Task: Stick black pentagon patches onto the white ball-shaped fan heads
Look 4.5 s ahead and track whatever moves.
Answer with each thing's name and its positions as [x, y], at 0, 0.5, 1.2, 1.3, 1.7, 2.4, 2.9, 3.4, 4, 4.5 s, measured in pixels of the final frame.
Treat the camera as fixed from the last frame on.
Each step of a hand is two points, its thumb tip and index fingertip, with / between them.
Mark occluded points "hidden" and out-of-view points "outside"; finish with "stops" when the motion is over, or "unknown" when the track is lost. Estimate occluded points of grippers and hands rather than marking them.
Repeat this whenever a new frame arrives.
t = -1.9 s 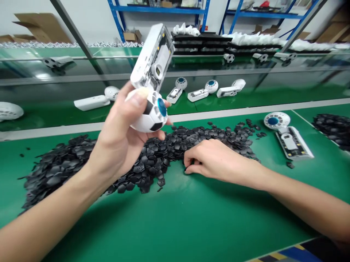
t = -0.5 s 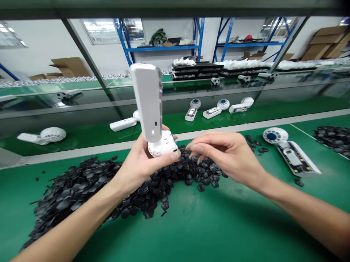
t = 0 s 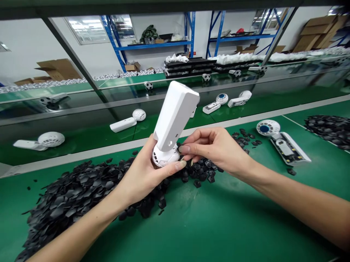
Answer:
white handheld fan with ball-shaped head: [173, 127] [178, 132] [184, 141] [183, 140] [158, 130] [129, 115] [140, 115] [181, 150] [194, 204] [192, 217]
black pentagon patch: [180, 148] [176, 154] hidden hidden hidden hidden hidden hidden hidden hidden
black pentagon patch: hidden hidden hidden hidden hidden hidden [192, 179] [185, 176] [171, 168] [180, 172]
left hand: [185, 160]/[173, 139] [185, 155]/[174, 146] [185, 166]/[176, 148] [185, 165]/[176, 146] [181, 149]/[172, 148] [164, 134]/[160, 135] [167, 137]/[163, 135] [173, 159]/[167, 144] [178, 167]/[174, 157] [178, 176]/[180, 171]
right hand: [177, 157]/[183, 150] [170, 164]/[182, 160] [170, 189]/[155, 145] [168, 190]/[155, 144] [192, 172]/[190, 170] [204, 182]/[210, 187] [213, 187]/[208, 198] [188, 149]/[189, 152] [169, 170]/[180, 171] [165, 200]/[188, 175]

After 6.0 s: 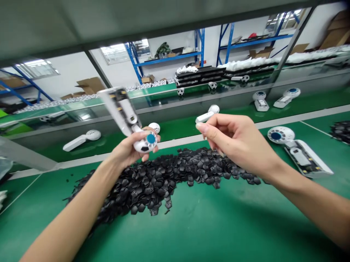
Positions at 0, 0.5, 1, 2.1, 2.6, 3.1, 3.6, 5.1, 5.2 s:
white handheld fan with ball-shaped head: [130, 122] [192, 123] stops
white handheld fan with ball-shaped head: [153, 128] [153, 128] [156, 120] [169, 178] [173, 176] [169, 175] [162, 180] [172, 181] [171, 183]
black pentagon patch: hidden hidden hidden [201, 168] [196, 147] [190, 147] hidden hidden [180, 189]
left hand: [151, 135]/[153, 138] [170, 124]/[167, 118] [161, 108]/[155, 106] [172, 156]/[179, 153] [177, 155]/[179, 150] [171, 150]/[177, 147] [167, 147]/[173, 155] [194, 183]/[184, 174] [194, 182]/[184, 174]
right hand: [191, 129]/[211, 145] [196, 132]/[219, 147] [215, 166]/[220, 170] [204, 165]/[202, 166] [191, 152]/[191, 149] [196, 147]/[191, 151] unknown

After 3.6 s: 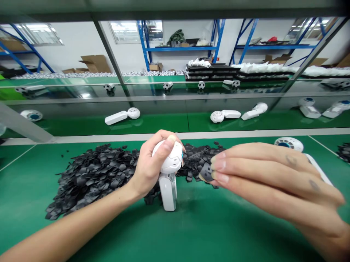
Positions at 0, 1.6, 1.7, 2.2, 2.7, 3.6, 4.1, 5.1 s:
white handheld fan with ball-shaped head: [169, 171] [175, 173] [174, 174] [175, 167] [170, 158] [171, 159] [173, 159] [169, 157]
black pentagon patch: hidden hidden [186, 183] [187, 177] [173, 152] [178, 153] [179, 154] [176, 145]
black pentagon patch: hidden hidden hidden hidden hidden hidden [191, 169] [187, 156]
left hand: [177, 137]/[180, 146] [202, 179]/[192, 168] [202, 178]/[192, 168] [209, 184]/[194, 161] [191, 155]/[175, 138] [193, 159]/[179, 140] [194, 160]/[179, 140] [191, 149]/[178, 135]

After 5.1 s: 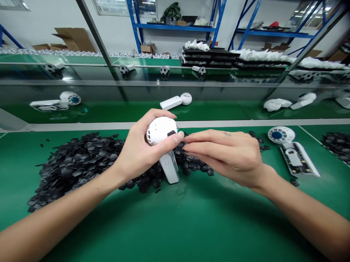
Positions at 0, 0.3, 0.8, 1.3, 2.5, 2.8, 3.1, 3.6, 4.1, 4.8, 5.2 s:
white handheld fan with ball-shaped head: [165, 146] [165, 147] [163, 148] [180, 187] [173, 184] [174, 186] [161, 167] [162, 151] [162, 150] [161, 155] [162, 158]
black pentagon patch: [184, 144] [183, 151] [187, 153] [177, 157] [178, 163] [178, 164] [166, 155] [170, 147] [172, 141] [164, 148] [167, 160]
black pentagon patch: hidden hidden hidden hidden hidden hidden hidden [186, 171] [187, 174] [205, 126] [201, 126]
left hand: [189, 137]/[175, 123] [185, 130]/[174, 124] [185, 134]/[169, 124] [180, 134]/[178, 144] [188, 142]/[181, 149] [185, 138]/[180, 147] [178, 124]/[172, 127] [178, 131]/[170, 125] [172, 118]/[176, 126] [170, 120]/[177, 136] [175, 131]/[181, 144]
right hand: [194, 146]/[184, 154] [197, 150]/[186, 159] [200, 156]/[189, 165] [179, 158]/[182, 163] [170, 170]/[182, 153] [169, 163]/[184, 157] [180, 160]/[187, 160] [189, 169]/[190, 171] [199, 179]/[195, 185] [201, 129]/[194, 119] [204, 126]/[207, 125]

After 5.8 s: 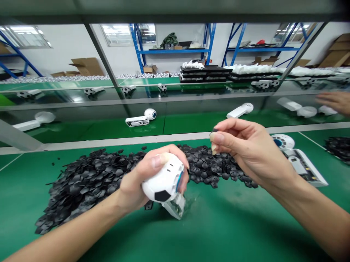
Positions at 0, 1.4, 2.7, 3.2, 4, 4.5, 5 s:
white handheld fan with ball-shaped head: [167, 185] [160, 179] [161, 184] [171, 174] [172, 173] [169, 168] [147, 110]
black pentagon patch: [162, 196] hidden hidden [174, 174] [181, 172] [172, 166] hidden
black pentagon patch: [215, 132] [183, 186] [177, 182] [176, 152] [183, 151] [172, 146] hidden
black pentagon patch: hidden hidden hidden hidden [197, 164] [221, 131] [223, 117]
left hand: [168, 160]/[186, 172] [183, 202]/[183, 170] [192, 185]/[183, 176] [180, 142]/[183, 158] [181, 139]/[178, 169] [172, 137]/[167, 173] [156, 122]/[150, 106]
right hand: [206, 142]/[213, 132] [178, 196]/[188, 191] [177, 172]/[192, 176] [189, 179]/[192, 178] [212, 171]/[202, 176] [217, 134]/[229, 135] [220, 123]/[229, 123]

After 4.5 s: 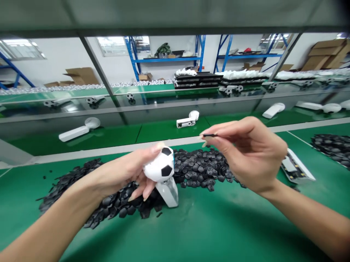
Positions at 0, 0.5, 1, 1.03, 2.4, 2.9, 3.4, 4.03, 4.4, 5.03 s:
white handheld fan with ball-shaped head: [163, 173] [141, 119] [165, 137] [165, 137] [156, 133] [152, 131] [153, 124] [168, 130] [178, 137] [157, 135]
black pentagon patch: [209, 135] [211, 122] [180, 159] [180, 161] [165, 160] [161, 150] hidden hidden hidden hidden
black pentagon patch: hidden hidden hidden hidden hidden [185, 184] [180, 169] [181, 157] [180, 162] hidden
left hand: [164, 143]/[162, 179] [148, 130]/[144, 114] [165, 144]/[175, 148] [166, 145]/[176, 149] [170, 143]/[167, 138] [154, 128]/[152, 116] [168, 141]/[148, 119] [186, 168]/[175, 147] [190, 169]/[179, 152] [176, 154]/[170, 151]
right hand: [207, 138]/[216, 138] [208, 127]/[216, 127] [179, 164]/[186, 166] [177, 166]/[185, 167] [185, 177]/[184, 177] [188, 184]/[192, 187] [182, 169]/[181, 174] [176, 162]/[188, 163] [171, 164]/[188, 166] [175, 163]/[173, 151]

